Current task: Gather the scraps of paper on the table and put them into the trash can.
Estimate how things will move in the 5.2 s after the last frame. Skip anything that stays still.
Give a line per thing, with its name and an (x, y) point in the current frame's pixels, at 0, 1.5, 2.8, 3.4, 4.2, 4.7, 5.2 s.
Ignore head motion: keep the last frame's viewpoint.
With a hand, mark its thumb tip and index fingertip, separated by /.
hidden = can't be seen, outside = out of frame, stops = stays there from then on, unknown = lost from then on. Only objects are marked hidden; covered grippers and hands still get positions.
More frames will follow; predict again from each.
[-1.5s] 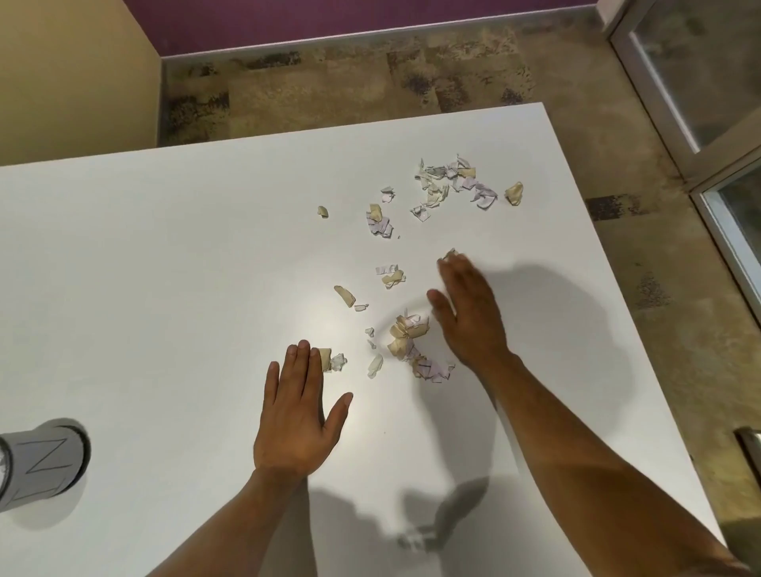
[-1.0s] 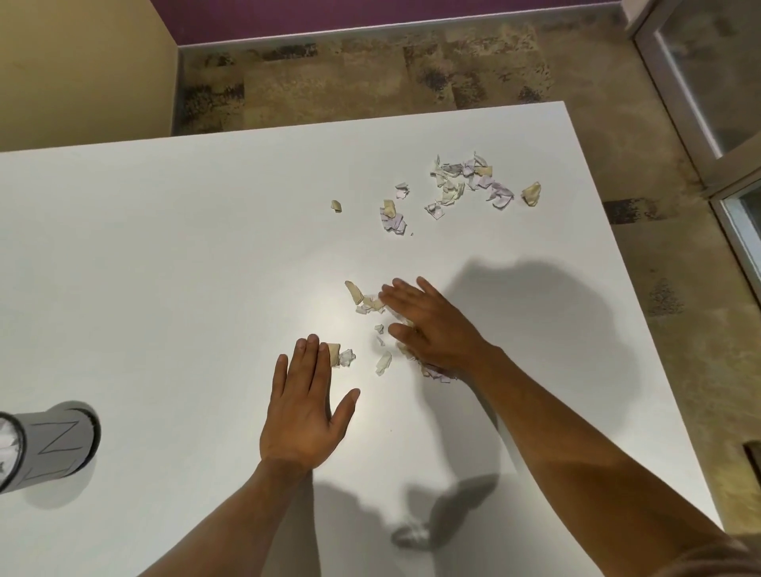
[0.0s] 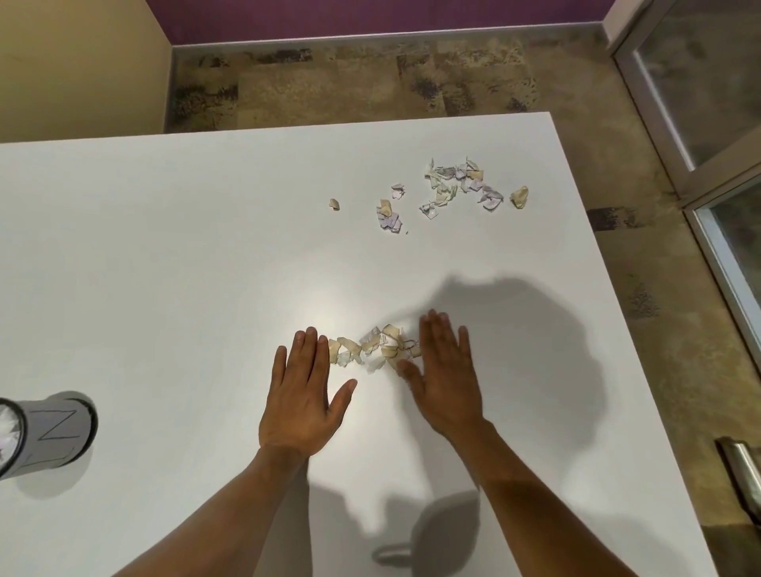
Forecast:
bunch of tan, white and lilac paper scraps: (380, 346) (398, 355) stops
bunch of white and lilac paper scraps: (453, 188) (453, 188) (445, 254) (446, 259) (441, 277) (432, 293) (425, 295)
left hand: (346, 380)/(320, 338) (410, 193)/(399, 169) (514, 238)/(522, 213) (437, 223)/(443, 209) (419, 317)/(403, 251) (429, 304)/(423, 263) (418, 300)/(425, 297)
right hand: (403, 356)/(425, 318) (476, 301)/(500, 284) (476, 298)/(502, 281) (477, 300)/(502, 281) (462, 275)/(496, 241) (426, 309)/(445, 264) (436, 306)/(430, 287)

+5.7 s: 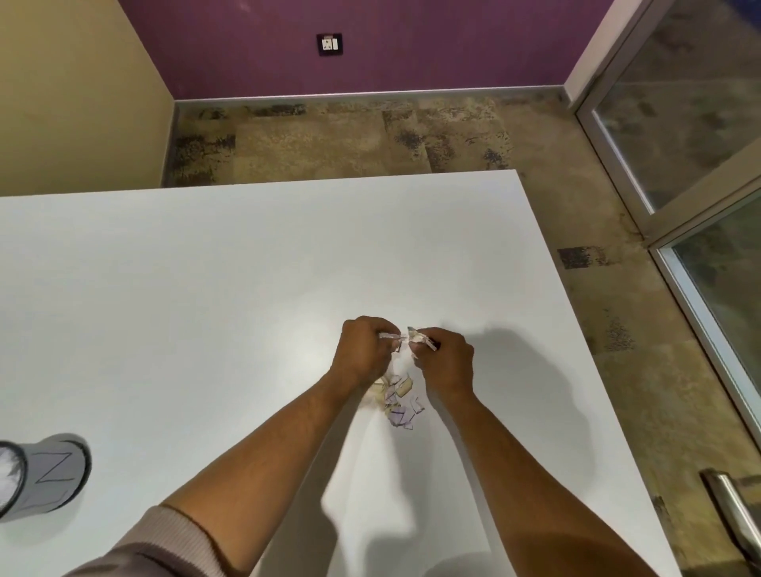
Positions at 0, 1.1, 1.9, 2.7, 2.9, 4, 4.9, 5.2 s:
bunch of white and lilac paper scraps: (411, 339) (196, 496) (44, 512) outside outside outside outside outside
left hand: (392, 342)/(398, 340) (101, 505)/(90, 500) outside/(0, 487) outside outside outside outside/(2, 481) outside
right hand: (414, 345)/(409, 345) (177, 501)/(180, 485) (25, 520)/(31, 504) outside outside outside outside outside

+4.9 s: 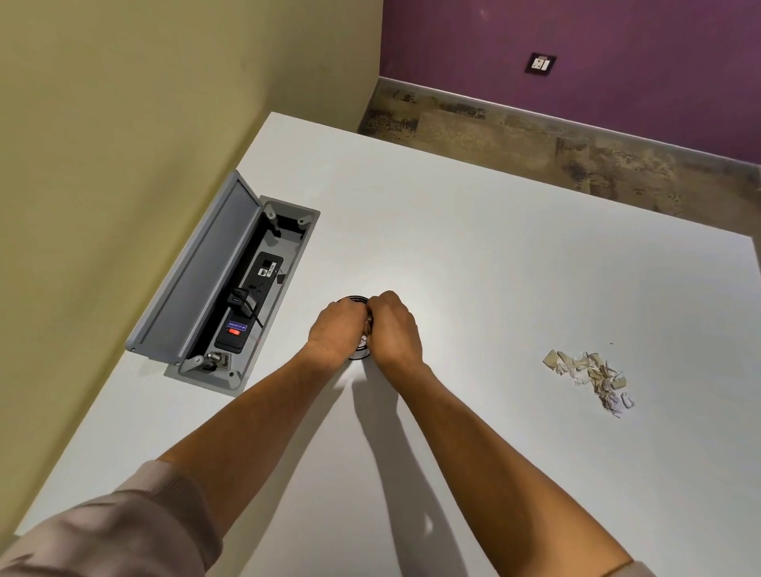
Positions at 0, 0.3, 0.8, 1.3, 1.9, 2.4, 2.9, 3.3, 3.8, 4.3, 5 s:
bunch of tan, white and lilac paper scraps: (594, 376) (594, 376) (594, 376) (594, 376) (594, 376) (594, 376) (594, 376) (596, 375) (588, 378) (590, 394) (592, 385)
left hand: (349, 324)/(358, 325) (349, 319)/(356, 323) (364, 331)/(367, 338) (367, 331)/(367, 338) (358, 313)/(369, 315) (479, 373)/(482, 361) (565, 428)/(546, 375) (593, 415)/(558, 353) (617, 409)/(600, 335) (582, 411)/(591, 366) (603, 392)/(596, 392)
right hand: (373, 311)/(372, 320) (378, 320)/(374, 320) (395, 343)/(387, 323) (391, 340)/(379, 329) (400, 344)/(390, 335) (538, 404)/(531, 389) (622, 435)/(656, 422) (618, 397)/(642, 382) (609, 354)/(609, 332) (608, 401)/(609, 373) (605, 389)/(596, 377)

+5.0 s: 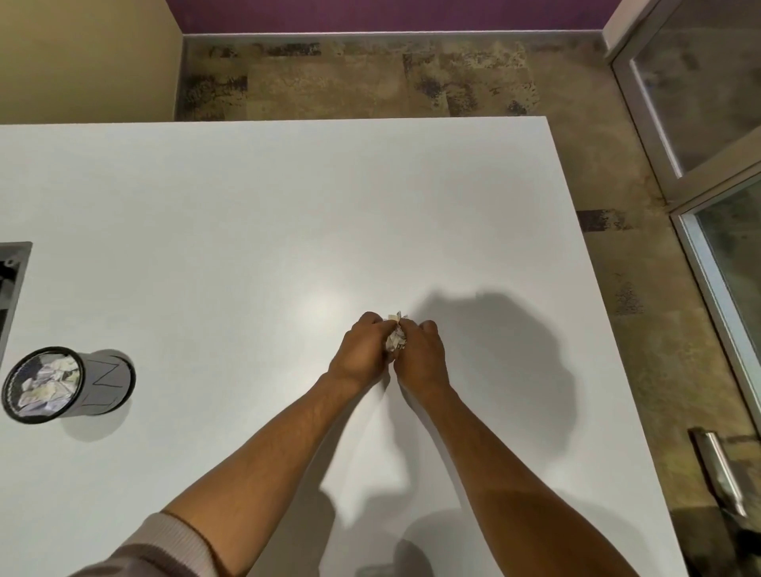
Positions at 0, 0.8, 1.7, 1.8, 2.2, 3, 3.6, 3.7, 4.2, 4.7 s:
bunch of tan, white and lilac paper scraps: (395, 337) (398, 357) (419, 349) (425, 350) (439, 354) (416, 374) (363, 405) (343, 416) (226, 446) (100, 410)
left hand: (391, 346)/(388, 347) (386, 361)/(392, 361) (409, 345)/(402, 310) (413, 351)/(390, 298) (406, 357)/(407, 317) (351, 391)/(352, 395) (299, 422)/(310, 421) (279, 427)/(288, 422) (135, 433)/(138, 421) (13, 402)/(9, 394)
right hand: (401, 338)/(397, 326) (402, 350)/(390, 349) (417, 352)/(418, 345) (424, 353)/(425, 346) (437, 358)/(436, 350) (414, 378)/(413, 372) (359, 413)/(352, 403) (339, 426)/(334, 415) (211, 462)/(212, 448) (77, 426)/(83, 413)

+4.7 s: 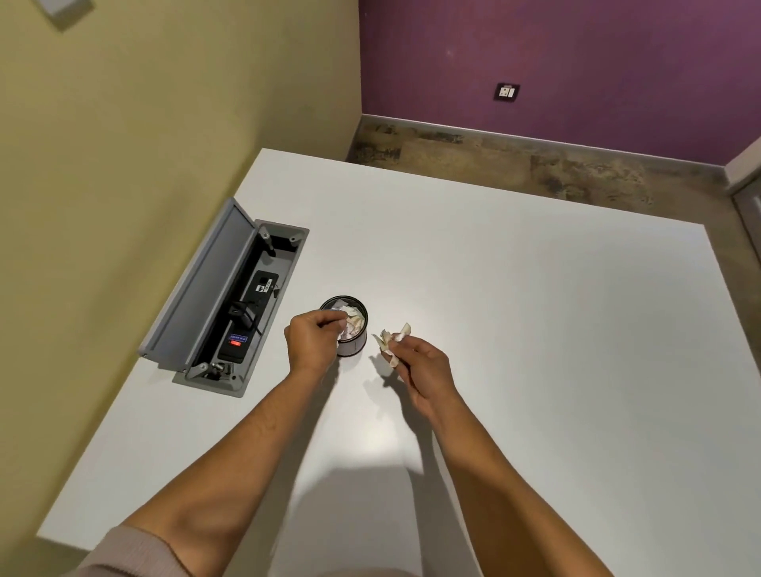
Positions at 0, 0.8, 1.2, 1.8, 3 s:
bunch of tan, white and lilac paper scraps: (391, 343) (338, 305) (343, 319) (356, 321) (359, 319)
left hand: (345, 321)/(346, 314) (323, 304)/(341, 293) (321, 310)/(341, 296) (349, 323)/(355, 321) (349, 322)/(353, 320)
right hand: (388, 346)/(391, 339) (341, 309)/(338, 320) (358, 318)/(339, 305) (363, 324)/(358, 320) (382, 342)/(372, 331)

